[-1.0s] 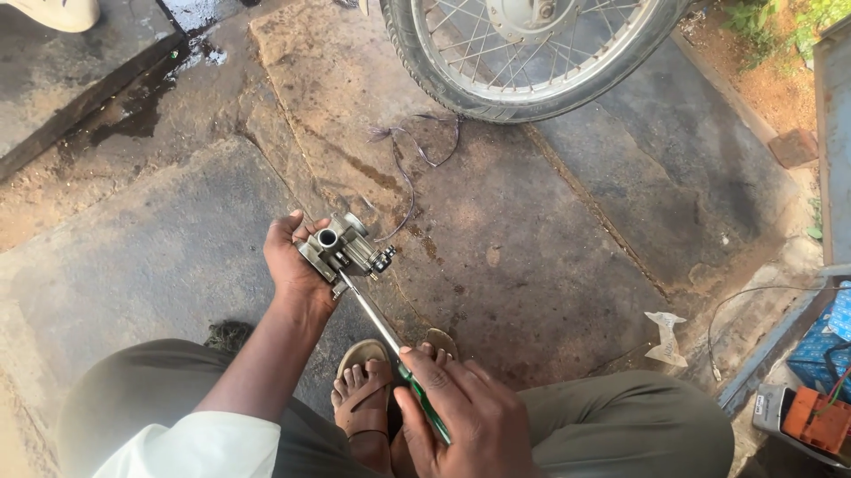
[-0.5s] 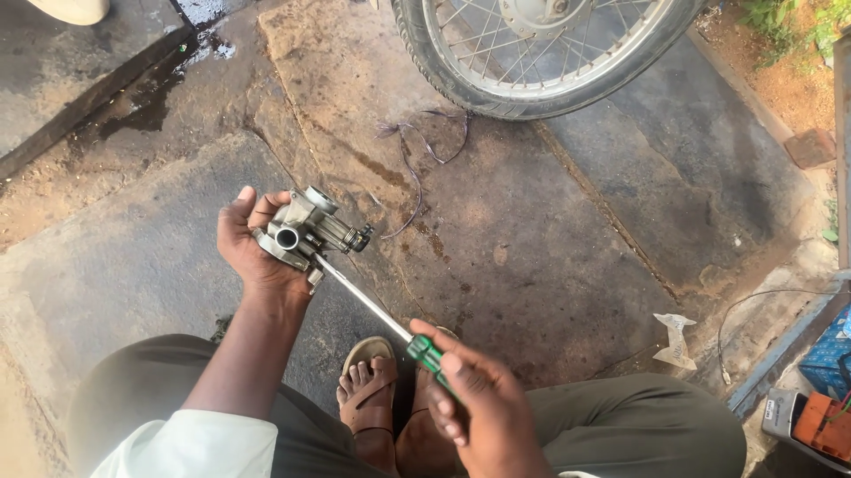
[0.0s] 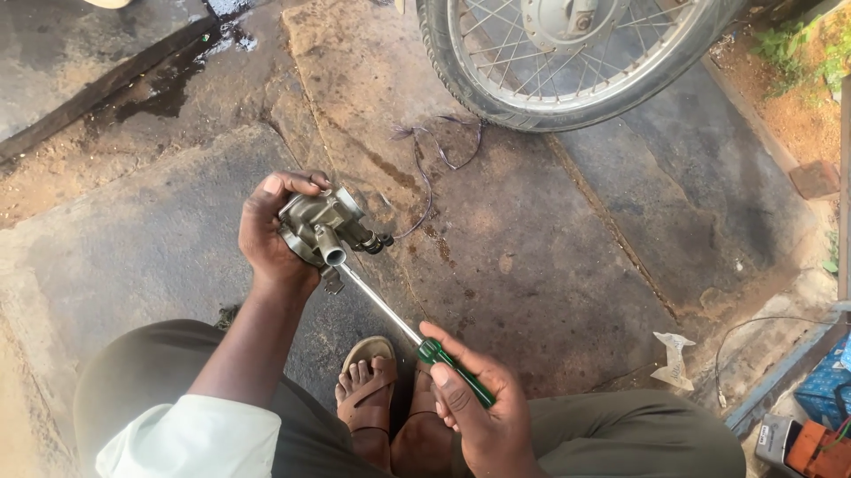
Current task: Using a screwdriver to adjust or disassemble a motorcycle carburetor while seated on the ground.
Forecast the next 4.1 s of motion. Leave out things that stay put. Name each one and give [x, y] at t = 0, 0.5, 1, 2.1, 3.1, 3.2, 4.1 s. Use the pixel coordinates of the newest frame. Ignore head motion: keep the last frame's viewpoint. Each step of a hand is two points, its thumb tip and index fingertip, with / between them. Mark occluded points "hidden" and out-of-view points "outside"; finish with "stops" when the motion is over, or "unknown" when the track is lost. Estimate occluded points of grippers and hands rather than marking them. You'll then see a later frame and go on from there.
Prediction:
metal motorcycle carburetor: [324, 228] [325, 224] [330, 223] [359, 232] [363, 228] stops
left hand: [269, 188]/[303, 190] [264, 180]/[299, 179] [278, 184]/[288, 179] [313, 192]/[330, 197] [315, 190]/[338, 196] [315, 188]/[338, 196] [312, 183]/[331, 189]
right hand: [437, 365]/[428, 327] [443, 361]/[427, 325] [450, 359]/[462, 346] [441, 363]/[451, 346] [437, 370]/[451, 347] [435, 372]/[448, 348] [434, 368]/[441, 344]

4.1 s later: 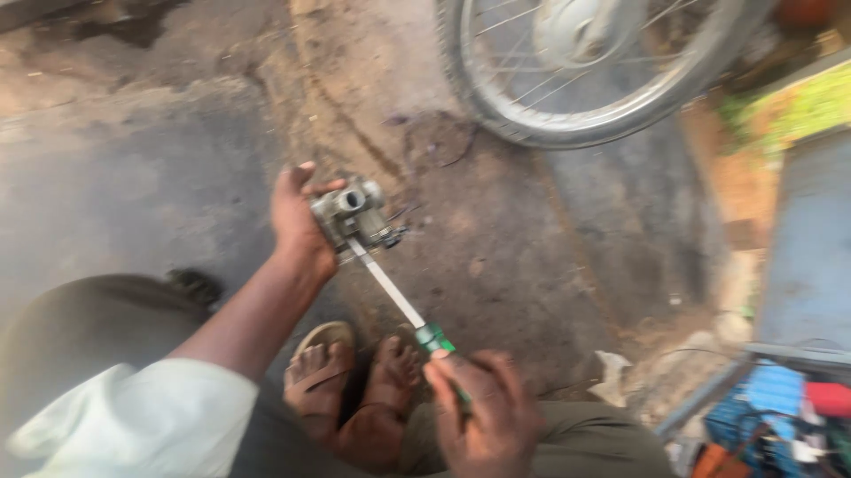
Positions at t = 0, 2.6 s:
metal motorcycle carburetor: [354, 216] [373, 222]
left hand: [306, 164]/[323, 173] [326, 172]/[348, 181]

